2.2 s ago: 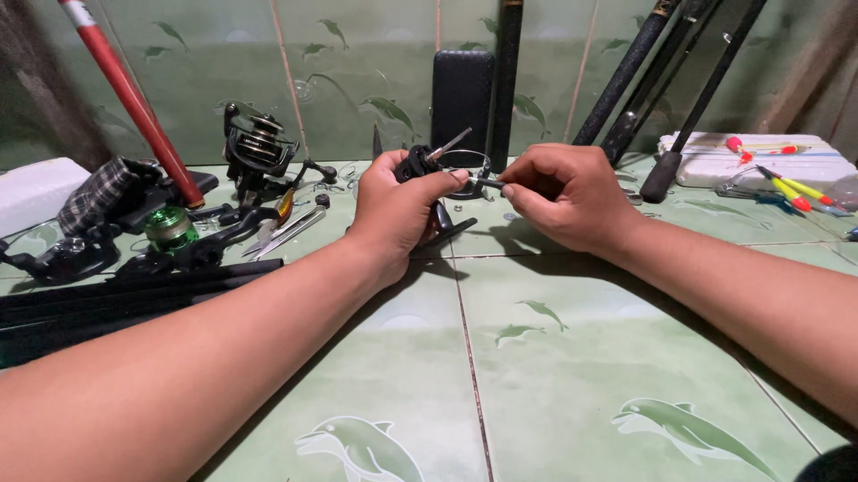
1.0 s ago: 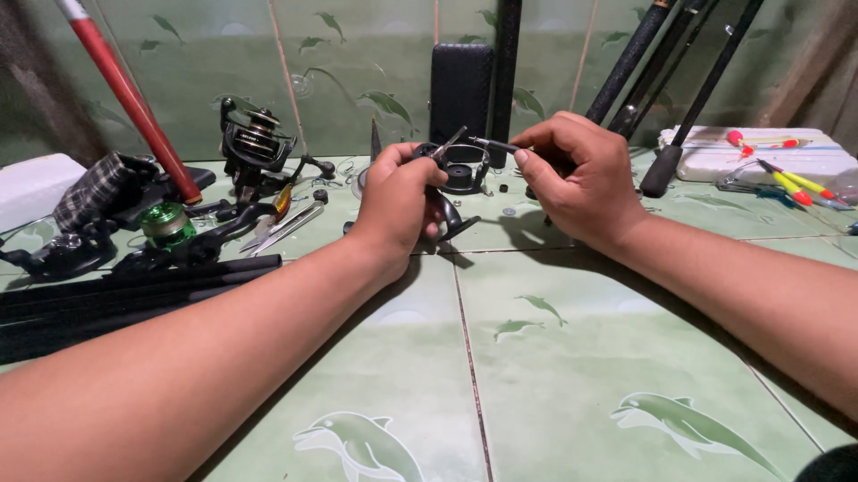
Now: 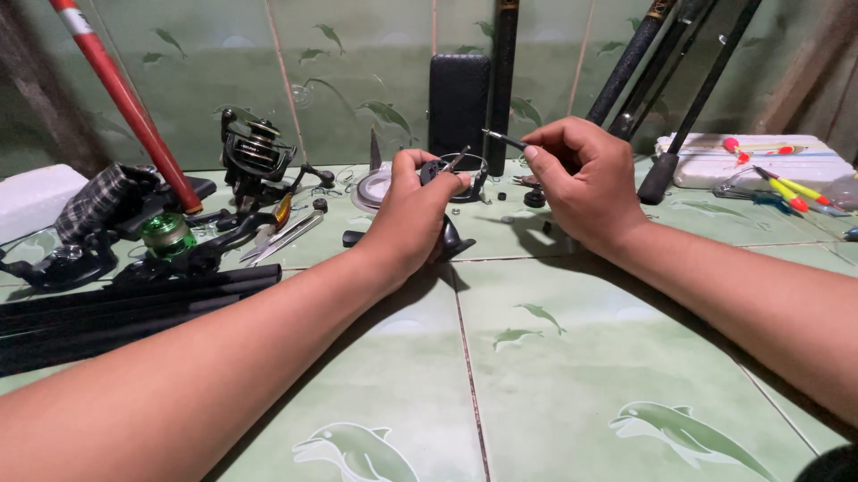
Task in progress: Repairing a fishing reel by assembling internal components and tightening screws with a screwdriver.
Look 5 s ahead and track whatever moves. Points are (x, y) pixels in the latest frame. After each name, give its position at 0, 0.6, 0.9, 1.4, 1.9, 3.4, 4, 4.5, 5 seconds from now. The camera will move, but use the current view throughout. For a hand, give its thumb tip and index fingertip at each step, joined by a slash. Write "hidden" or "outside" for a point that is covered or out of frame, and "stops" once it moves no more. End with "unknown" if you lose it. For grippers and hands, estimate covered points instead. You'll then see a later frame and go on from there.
black fishing reel body with metal shaft: (432, 181) (426, 181) (424, 187) (431, 190) (432, 190) (441, 195) stops
slim black screwdriver: (526, 149) (518, 158) (509, 176) (502, 184) (501, 184) (497, 192) (496, 194) (501, 196) (501, 200)
left hand: (469, 180)/(439, 170) (457, 183)/(442, 172) (452, 189)/(438, 176) (454, 196)/(441, 181) (457, 198)/(442, 180) (454, 207)/(443, 182) stops
right hand: (533, 148)/(524, 143) (522, 157)/(515, 153) (508, 172)/(506, 173) (502, 177)/(501, 176) (503, 178)/(499, 176) (499, 178)/(505, 197) (495, 183)/(501, 198) (485, 199)/(495, 195) (496, 185)/(503, 200)

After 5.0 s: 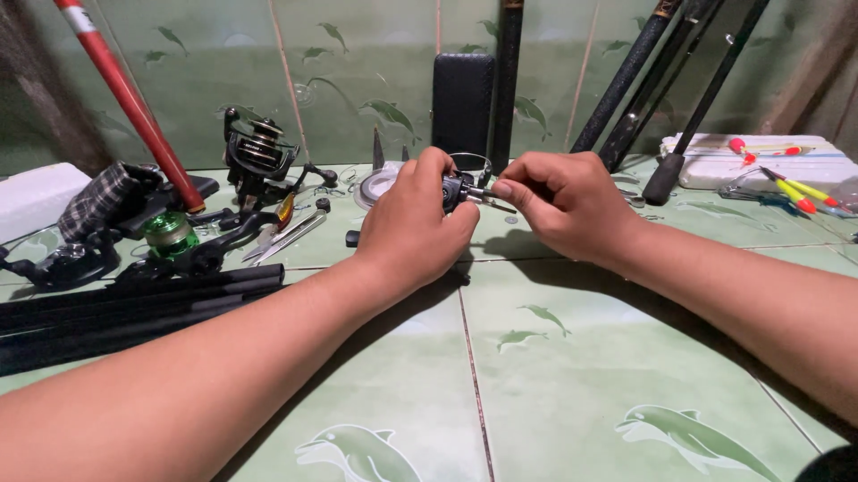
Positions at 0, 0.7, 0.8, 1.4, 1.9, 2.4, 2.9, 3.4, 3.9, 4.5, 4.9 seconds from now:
black fishing reel body with metal shaft: (449, 194) (451, 195) (452, 195) (452, 196) (427, 183) (434, 186) (427, 180) (416, 179) stops
slim black screwdriver: (504, 197) (507, 199) (508, 199) (508, 200) (543, 153) (530, 193) (530, 193) (518, 181) (506, 190) stops
left hand: (462, 206)/(448, 176) (463, 209)/(449, 178) (463, 209)/(449, 178) (464, 210)/(449, 180) (444, 188)/(428, 173) (454, 194)/(443, 177) (454, 184)/(436, 175) (452, 190)/(427, 175) (459, 187)/(433, 174) (455, 179)/(430, 172) (456, 177)/(430, 171)
right hand: (500, 181)/(506, 196) (494, 195)/(501, 201) (500, 183)/(507, 203) (493, 196)/(500, 199) (543, 156)/(539, 148) (517, 198)/(523, 195) (519, 198)/(521, 197) (510, 178)/(505, 175) (504, 186)/(497, 187) stops

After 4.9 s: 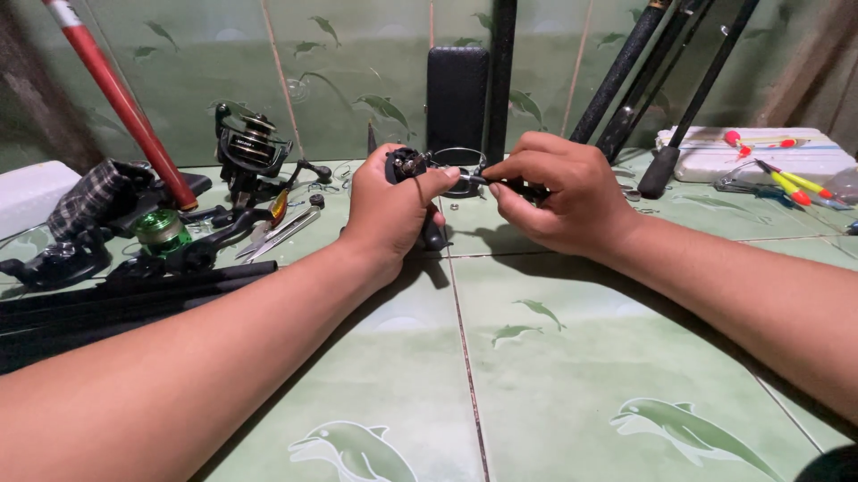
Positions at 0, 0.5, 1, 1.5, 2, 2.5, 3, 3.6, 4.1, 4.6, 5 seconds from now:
black fishing reel body with metal shaft: (408, 170) (408, 172) (405, 172) (405, 172) (410, 174) (419, 196) (419, 195) (406, 187) (417, 196) stops
slim black screwdriver: (497, 182) (498, 183) (498, 184) (512, 166) (507, 166) (512, 177) (514, 181) (505, 180) (500, 183) stops
left hand: (451, 172)/(425, 167) (452, 174)/(425, 168) (447, 170)/(423, 164) (445, 178)/(416, 167) (446, 177)/(427, 166) (430, 176)/(424, 161) (424, 179)/(410, 156) (390, 148)/(400, 165) (418, 154)/(415, 162) (425, 155)/(426, 157) (431, 157)/(434, 158)
right hand: (497, 179)/(489, 179) (502, 176)/(489, 177) (499, 181)/(491, 181) (507, 169)/(506, 157) (502, 162)/(497, 156) (503, 178)/(501, 171) (501, 179)/(497, 174) (500, 179)/(498, 174) (496, 180)/(494, 178) stops

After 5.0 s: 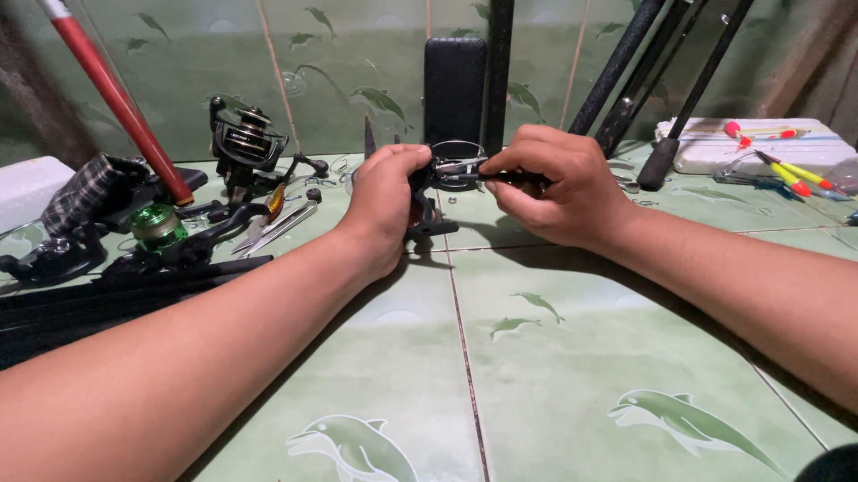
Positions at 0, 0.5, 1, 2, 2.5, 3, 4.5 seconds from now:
right hand: (498, 176)/(487, 173) (489, 177)/(495, 178) (486, 179)/(507, 188) (488, 200)/(500, 189) (487, 185)/(500, 196) (478, 206)/(492, 187) (482, 191)/(492, 188)

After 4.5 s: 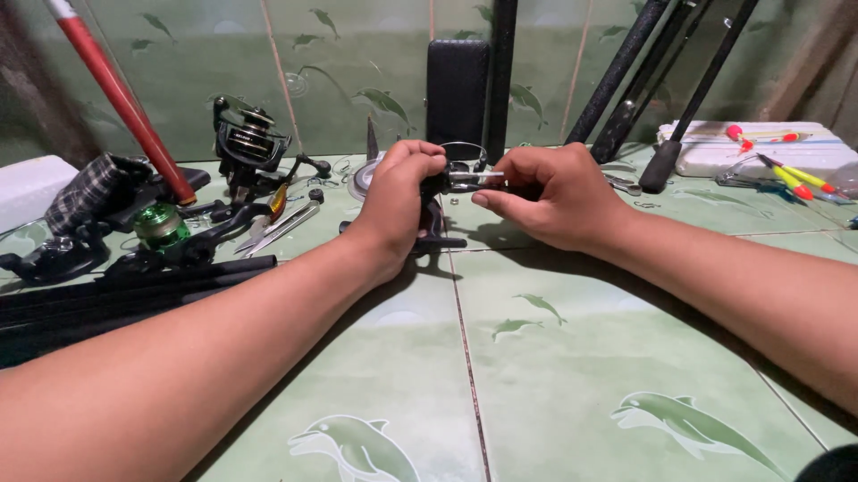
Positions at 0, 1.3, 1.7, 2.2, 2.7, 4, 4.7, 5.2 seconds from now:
black fishing reel body with metal shaft: (430, 191) (405, 189) (416, 194) (401, 186) (404, 188) (401, 189) (409, 178) (446, 155)
slim black screwdriver: (499, 187) (557, 112) (539, 128) (488, 225) stops
left hand: (438, 156)/(438, 151) (393, 148)/(414, 163) (416, 168)/(427, 163) (384, 152)/(400, 163) (381, 149)/(397, 163) (381, 151)/(403, 164) (389, 155)/(410, 147) (431, 161)/(429, 125)
right hand: (484, 193)/(493, 190) (567, 119)/(546, 103) (543, 136)/(525, 119) (494, 214)/(491, 212) (546, 184)/(537, 189) (544, 208)/(543, 208) (510, 165)/(499, 190) (500, 163)/(493, 161)

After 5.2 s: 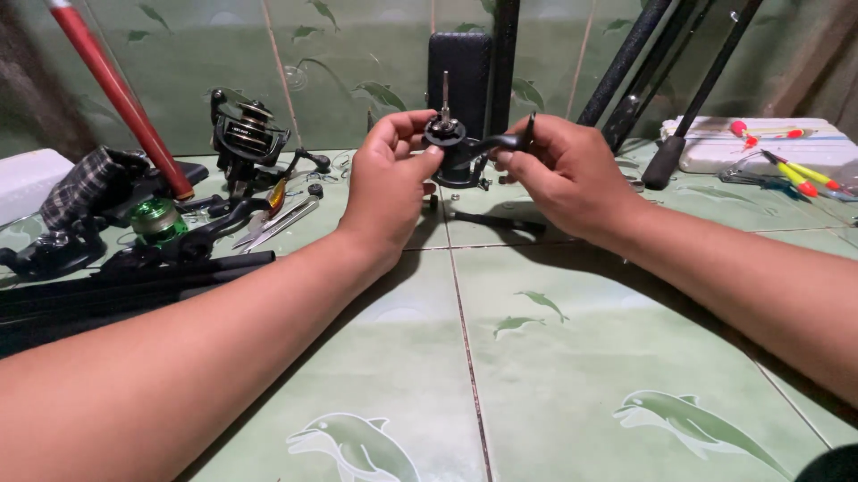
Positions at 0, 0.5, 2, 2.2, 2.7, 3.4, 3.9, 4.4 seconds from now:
black fishing reel body with metal shaft: (452, 147) (455, 130) (486, 147) (487, 147) (483, 152) (483, 153) stops
left hand: (436, 153)/(435, 117) (425, 132)/(434, 93) (463, 159)/(480, 123) (474, 164)/(480, 109) (477, 173)/(484, 126) (479, 174)/(479, 129) (483, 170)/(485, 122) (503, 176)/(486, 117)
right hand: (507, 156)/(499, 153) (508, 142)/(501, 104) (524, 145)/(531, 197) (522, 144)/(527, 194) (518, 146)/(527, 199) (511, 154)/(529, 196) (516, 154)/(531, 198) (517, 147)/(534, 191)

